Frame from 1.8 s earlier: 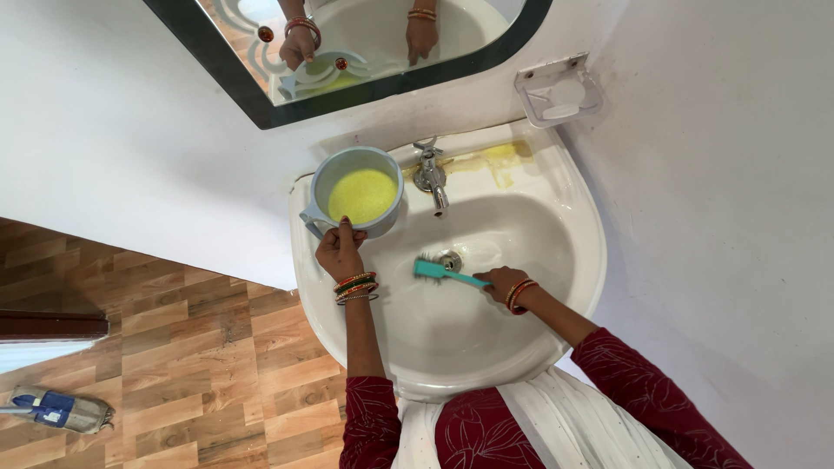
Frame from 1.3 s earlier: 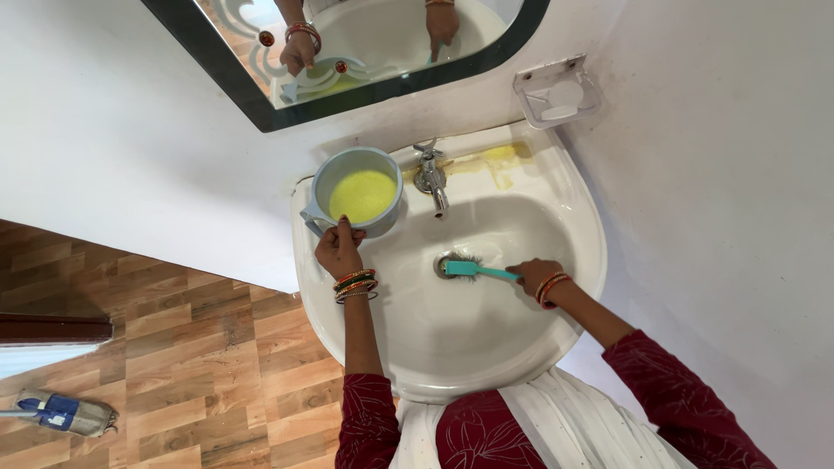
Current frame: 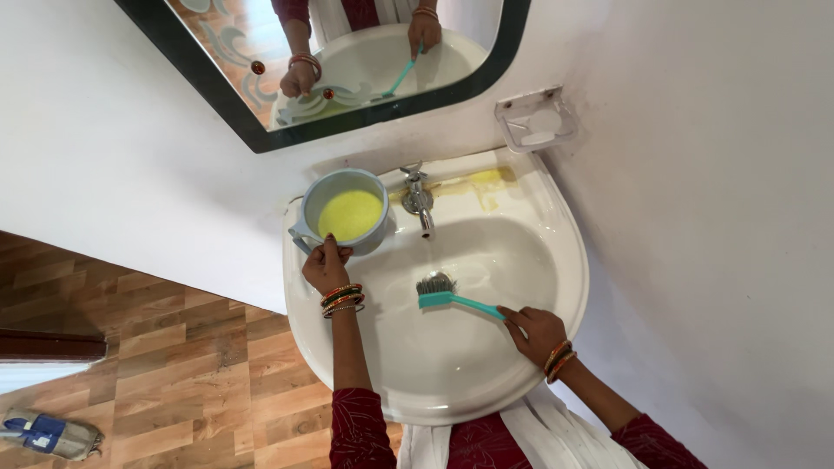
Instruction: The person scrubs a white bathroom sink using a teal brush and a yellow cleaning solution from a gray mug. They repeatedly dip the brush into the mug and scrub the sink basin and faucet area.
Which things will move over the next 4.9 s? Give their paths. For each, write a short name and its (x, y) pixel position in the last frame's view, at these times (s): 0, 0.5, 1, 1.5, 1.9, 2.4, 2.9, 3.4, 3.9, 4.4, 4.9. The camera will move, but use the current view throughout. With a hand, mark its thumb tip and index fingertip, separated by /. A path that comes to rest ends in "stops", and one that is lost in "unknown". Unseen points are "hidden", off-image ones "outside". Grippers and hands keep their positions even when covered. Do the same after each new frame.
teal scrub brush: (459, 300) (460, 298) (458, 304) (450, 278) (454, 289) (486, 240) (491, 235) (434, 264) (440, 243) (449, 267) (428, 257)
right hand: (508, 319)/(499, 306) (505, 318)/(498, 306) (501, 320)/(495, 307) (482, 293)/(471, 284) (489, 297)/(477, 290) (525, 239)/(504, 229) (535, 234)/(511, 224) (470, 255)/(451, 247) (486, 239)/(464, 231) (487, 267)/(469, 257) (468, 252)/(451, 245)

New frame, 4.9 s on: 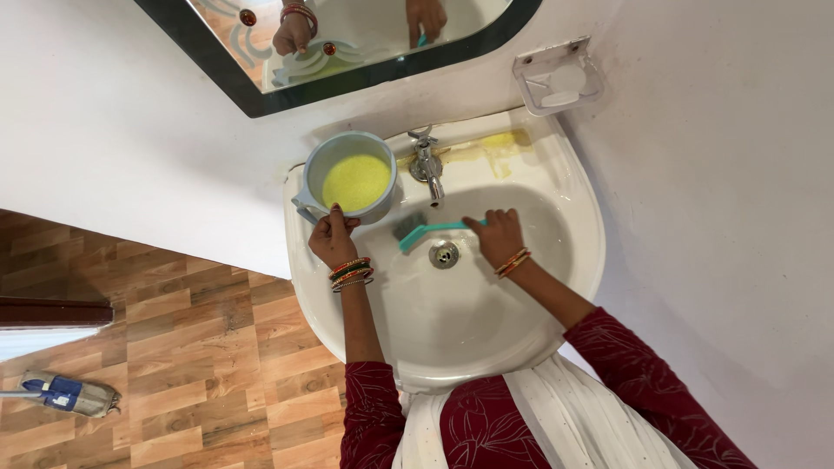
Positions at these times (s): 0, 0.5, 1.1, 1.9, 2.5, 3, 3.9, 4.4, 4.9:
teal scrub brush: (437, 228) (470, 234) (428, 271) (439, 289) (450, 263) (475, 278) (483, 261) (443, 268) (502, 247)
right hand: (478, 222)/(460, 215) (505, 232)/(491, 224) (464, 277)/(458, 271) (475, 293)/(468, 286) (483, 273)/(479, 267) (509, 279)/(503, 272) (519, 265)/(513, 260) (479, 280)/(474, 275) (539, 255)/(537, 255)

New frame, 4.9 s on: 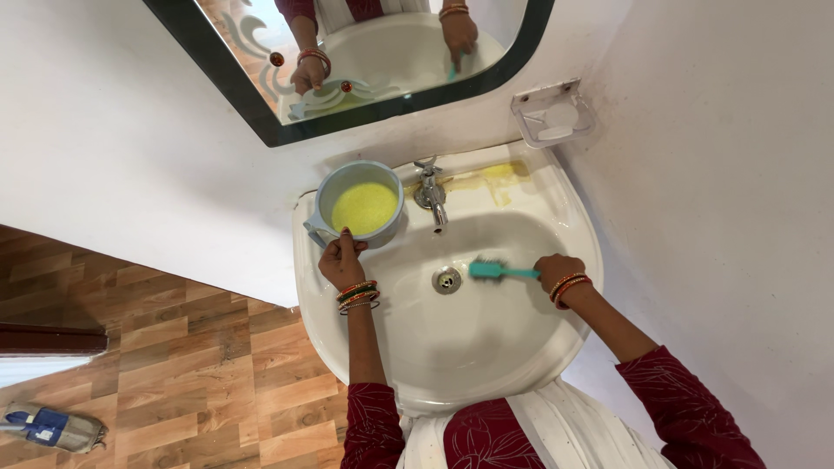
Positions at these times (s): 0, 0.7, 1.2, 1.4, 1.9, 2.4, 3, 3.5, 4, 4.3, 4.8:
teal scrub brush: (503, 271) (498, 299) (460, 324) (489, 312) (459, 280) (476, 299) (430, 322) (483, 269) (446, 317) (485, 279) (441, 313)
right hand: (539, 279)/(537, 280) (534, 299)/(530, 294) (502, 326)/(496, 318) (527, 309)/(523, 306) (490, 292)/(490, 291) (511, 303)/(505, 295) (469, 324)/(463, 317) (515, 280)/(513, 277) (484, 319)/(479, 313) (518, 288)/(512, 282) (477, 317)/(471, 308)

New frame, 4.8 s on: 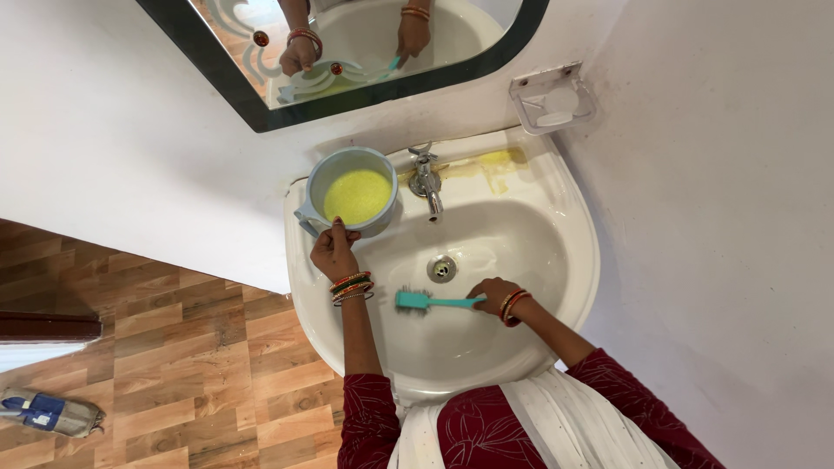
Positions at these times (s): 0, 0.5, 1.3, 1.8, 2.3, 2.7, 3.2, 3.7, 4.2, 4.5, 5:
teal scrub brush: (437, 302) (476, 259) (490, 256) (442, 292) (490, 255) (435, 294) (493, 255) (443, 293) (481, 256) (435, 296) (498, 257)
right hand: (472, 306)/(467, 297) (506, 271)/(503, 267) (519, 270)/(515, 266) (478, 299)/(472, 291) (519, 268)/(516, 261) (470, 303)/(466, 295) (523, 271)/(521, 269) (478, 301)/(473, 293) (514, 266)/(510, 262) (471, 307)/(465, 297) (530, 266)/(528, 262)

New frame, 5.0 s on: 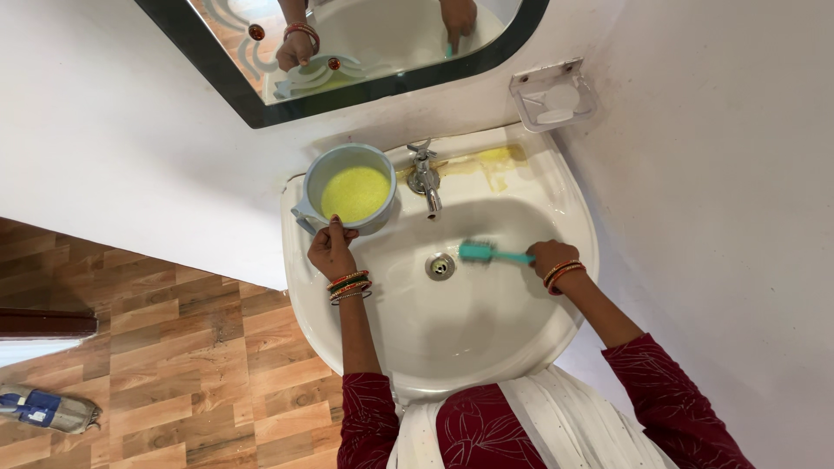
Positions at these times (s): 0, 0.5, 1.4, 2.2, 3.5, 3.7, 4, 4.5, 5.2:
teal scrub brush: (496, 255) (483, 296) (506, 267) (460, 184) (535, 167) (513, 167) (492, 173) (490, 173) (514, 168)
right hand: (528, 265)/(526, 260) (519, 298)/(515, 289) (534, 270)/(529, 262) (485, 204)/(485, 195) (552, 190)/(555, 180) (523, 198)/(532, 193) (510, 205)/(515, 192) (503, 207)/(511, 195) (526, 200)/(532, 193)

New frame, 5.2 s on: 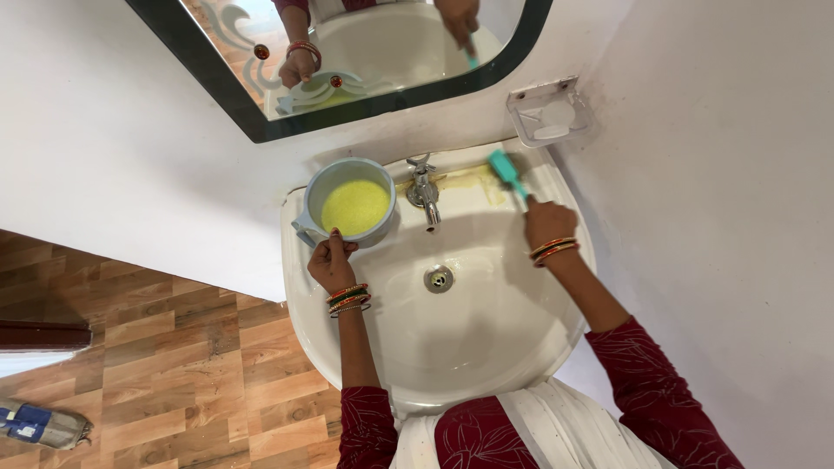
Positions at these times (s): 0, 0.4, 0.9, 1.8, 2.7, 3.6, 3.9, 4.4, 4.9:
teal scrub brush: (513, 180) (459, 199) (515, 183) (500, 185) (453, 200) (455, 198) (506, 180) (474, 188) (506, 183)
right hand: (525, 212)/(531, 204) (482, 233)/(483, 215) (528, 215)/(532, 208) (516, 223)/(524, 211) (475, 234)/(479, 221) (477, 225)/(477, 211) (528, 203)/(527, 193) (489, 219)/(494, 210) (528, 206)/(527, 193)

